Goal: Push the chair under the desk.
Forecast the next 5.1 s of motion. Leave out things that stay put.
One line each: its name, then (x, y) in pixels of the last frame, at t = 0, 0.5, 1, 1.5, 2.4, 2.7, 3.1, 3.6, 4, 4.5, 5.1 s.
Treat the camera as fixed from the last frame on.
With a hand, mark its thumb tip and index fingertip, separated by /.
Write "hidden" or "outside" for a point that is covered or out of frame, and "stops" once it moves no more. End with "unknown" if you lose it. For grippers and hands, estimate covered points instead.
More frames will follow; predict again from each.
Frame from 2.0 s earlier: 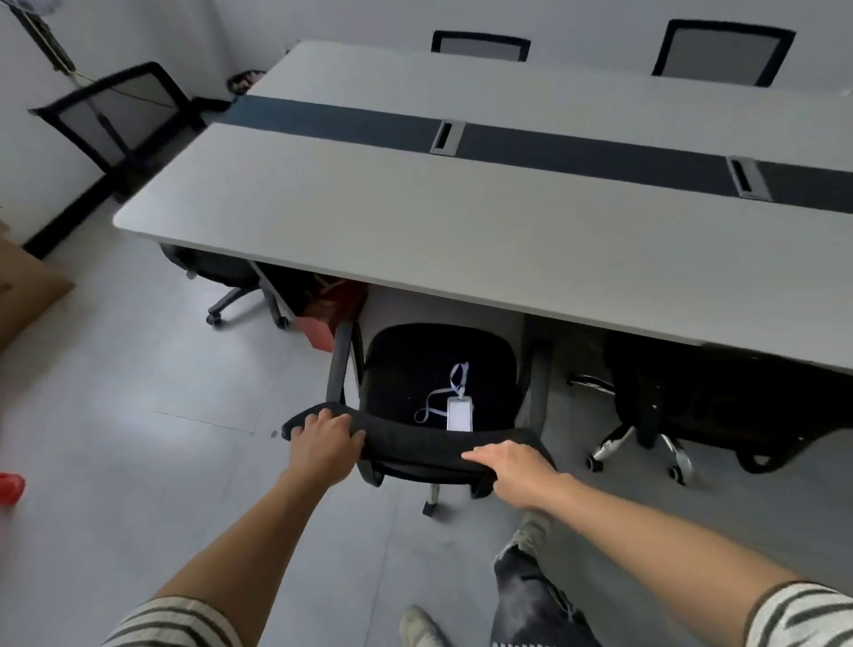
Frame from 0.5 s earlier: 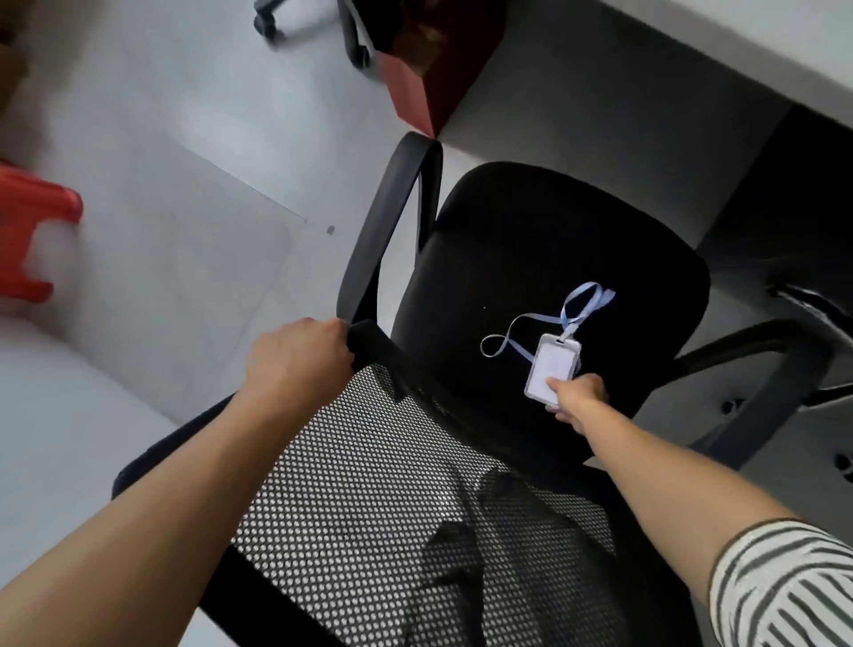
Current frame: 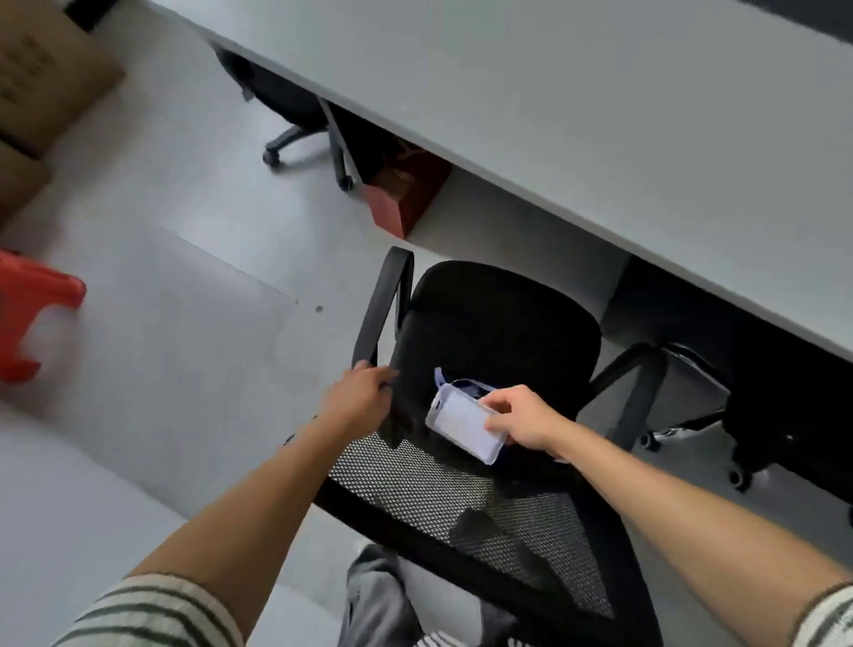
black mesh office chair: (486, 414) (434, 459) (451, 465) (506, 362) (580, 275) (560, 265) (544, 236) stops
ID badge with blue lanyard: (465, 423) (336, 477) (361, 479) (408, 375) (501, 193) (441, 166) (234, 86) outside outside outside outside
black mesh office chair: (283, 100) (283, 100) (283, 100) (283, 100) (283, 100) (283, 100) (283, 100) (283, 100) (283, 100) (283, 100) outside
left hand: (386, 384)/(395, 373) (313, 429)/(291, 463) (332, 550)/(328, 471) (385, 414)/(383, 359) (505, 215)/(474, 193) (421, 164)/(409, 183) (144, 56)/(166, 97) outside outside outside outside
right hand: (490, 426)/(476, 422) (419, 497)/(420, 498) (504, 607)/(525, 545) (567, 473)/(567, 430) (665, 314)/(651, 281) (581, 290)/(602, 254) (259, 27)/(283, 38) outside outside outside outside

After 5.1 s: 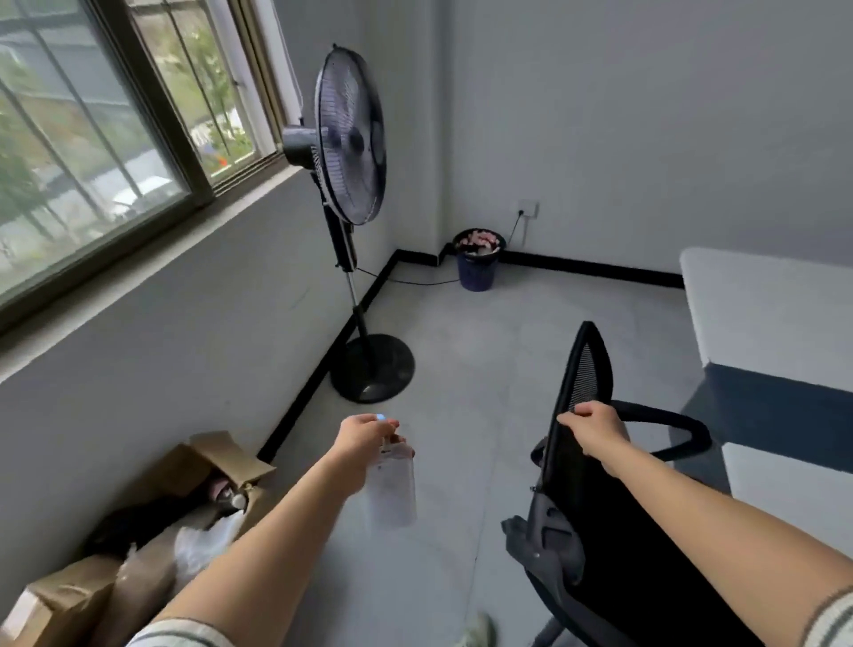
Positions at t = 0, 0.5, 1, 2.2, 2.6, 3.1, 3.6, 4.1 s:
ID badge with blue lanyard: (391, 488) (445, 359) (477, 326) (404, 364) (484, 337) (531, 331) (550, 279) (557, 204)
black mesh office chair: (613, 507) (604, 465) (579, 458) (511, 455) (572, 425) (605, 402) (611, 357) (603, 265)
left hand: (393, 431)/(396, 431) (470, 326)/(464, 324) (518, 314)/(511, 304) (453, 361)/(448, 362) (525, 336)/(522, 339) (570, 325)/(575, 328) (580, 261)/(582, 263) (558, 186)/(567, 184)
right hand: (557, 414)/(570, 412) (537, 400)/(571, 392) (529, 405)/(550, 382) (463, 450)/(482, 458) (534, 415)/(548, 429) (581, 407)/(597, 416) (568, 303)/(592, 324) (571, 210)/(567, 214)

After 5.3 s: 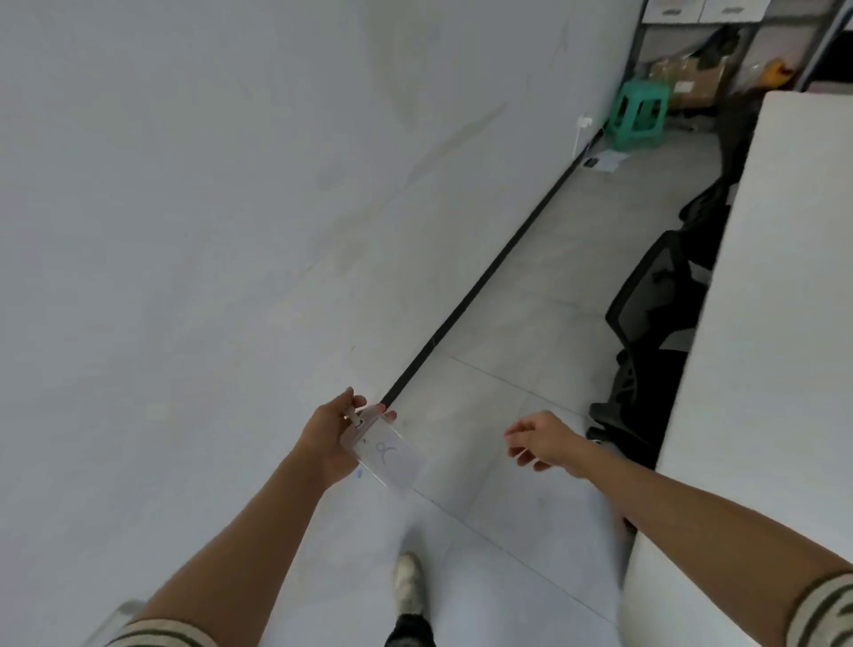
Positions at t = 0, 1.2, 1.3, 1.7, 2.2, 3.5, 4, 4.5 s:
ID badge with blue lanyard: (385, 451) (511, 227) (515, 225) (530, 231) (486, 264) (560, 253) (611, 242) (627, 169)
black mesh office chair: (653, 340) (651, 289) (653, 287) (624, 295) (554, 301) (618, 289) (658, 275) (664, 251)
left hand: (358, 394)/(362, 407) (544, 207)/(539, 213) (549, 209)/(544, 214) (568, 223)/(564, 226) (523, 254)/(521, 256) (589, 245)/(595, 248) (643, 234)/(650, 239) (658, 162)/(655, 160)
right hand: (507, 438)/(508, 443) (607, 286)/(634, 297) (610, 293)/(634, 293) (571, 297)/(588, 296) (484, 321)/(509, 313) (577, 327)/(592, 324) (607, 298)/(629, 314) (683, 219)/(693, 228)

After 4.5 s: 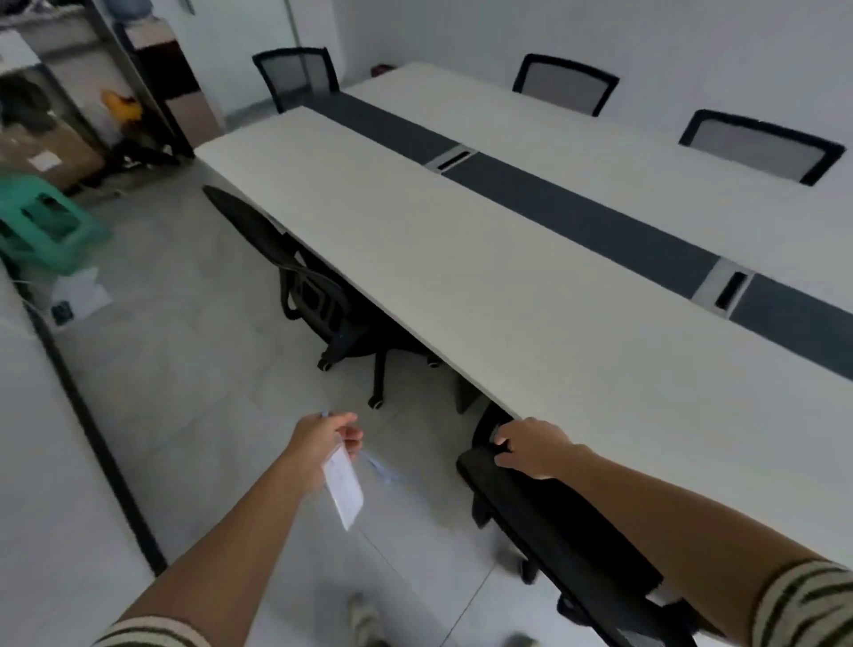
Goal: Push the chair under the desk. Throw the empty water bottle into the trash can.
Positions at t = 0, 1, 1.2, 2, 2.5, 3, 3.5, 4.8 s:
ID badge with blue lanyard: (341, 484) (144, 281) (138, 266) (134, 300) (143, 371) (168, 309) (190, 241) (51, 143)
black mesh office chair: (320, 296) (308, 282) (301, 288) (277, 302) (278, 345) (283, 308) (276, 263) (176, 163)
left hand: (355, 422)/(355, 428) (155, 238)/(153, 242) (148, 224)/(151, 230) (157, 252)/(159, 262) (144, 323)/(150, 322) (166, 268)/(172, 270) (201, 204)/(207, 207) (59, 116)/(60, 118)
right hand: (495, 456)/(497, 440) (240, 245)/(259, 226) (241, 252)/(260, 233) (247, 303)/(241, 292) (235, 363)/(236, 344) (236, 306)/(245, 292) (245, 250)/(258, 239) (126, 135)/(139, 133)

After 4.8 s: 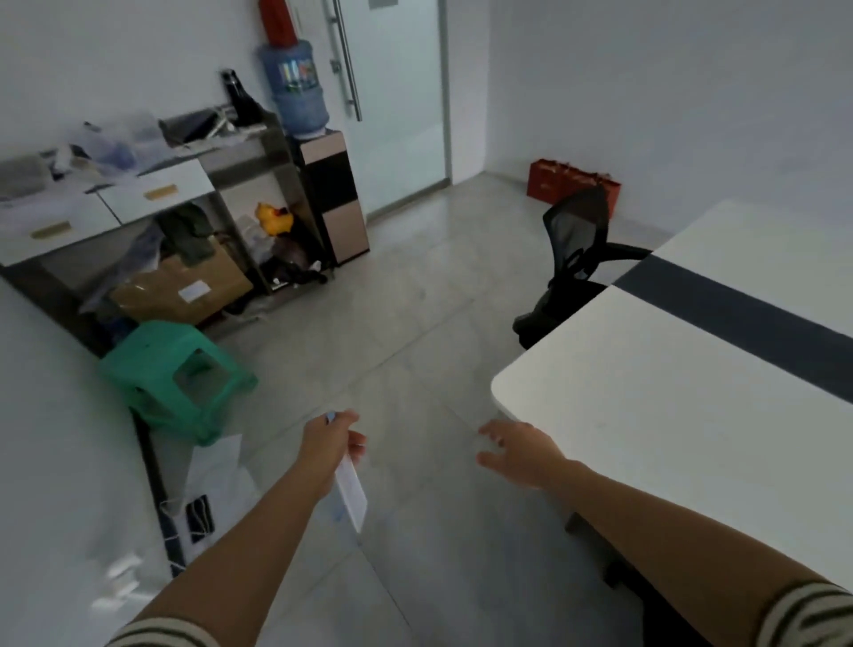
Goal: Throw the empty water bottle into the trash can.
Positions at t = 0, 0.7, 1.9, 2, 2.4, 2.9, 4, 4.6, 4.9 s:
ID badge with blue lanyard: (349, 491) (327, 280) (194, 144) (182, 131) (141, 100) (120, 91) (138, 134) (133, 124) hidden
left hand: (358, 420)/(360, 423) (290, 242)/(313, 257) (115, 131)/(128, 146) (107, 119)/(118, 136) (63, 73)/(72, 87) (63, 76)/(58, 77) (124, 143)/(123, 150) (137, 133)/(127, 133) (93, 126)/(95, 130)
right hand: (477, 456)/(480, 431) (366, 276)/(375, 283) (203, 139)/(201, 140) (191, 128)/(188, 129) (152, 97)/(147, 96) (128, 86)/(123, 87) (141, 126)/(137, 127) (146, 110)/(149, 109) (109, 110)/(105, 107)

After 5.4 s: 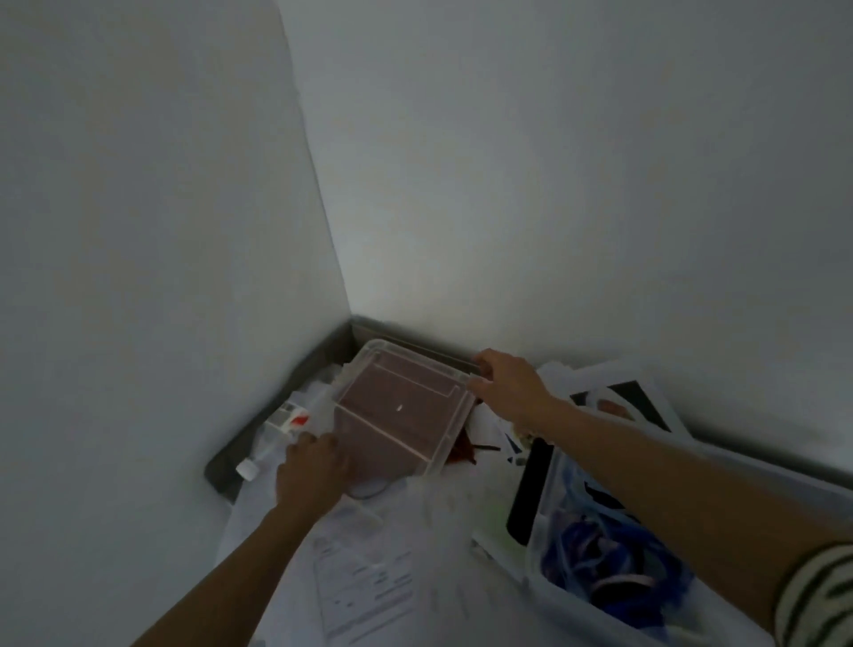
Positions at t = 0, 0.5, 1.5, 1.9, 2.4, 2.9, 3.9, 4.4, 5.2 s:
clear plastic storage box: (666, 554) (666, 554) (666, 554) (666, 554) (673, 553) (669, 550) outside outside outside
clear plastic box lid: (397, 420) (385, 407) (686, 533) (680, 541) (680, 519) (675, 519) outside outside outside
left hand: (341, 449)/(337, 446) (320, 439)/(310, 423) (555, 487)/(540, 470) (564, 474)/(549, 461) (567, 463)/(536, 447) (563, 458)/(542, 439) outside outside outside
right hand: (466, 379)/(473, 360) (440, 335)/(447, 350) outside outside outside outside (619, 614)/(643, 519) outside outside

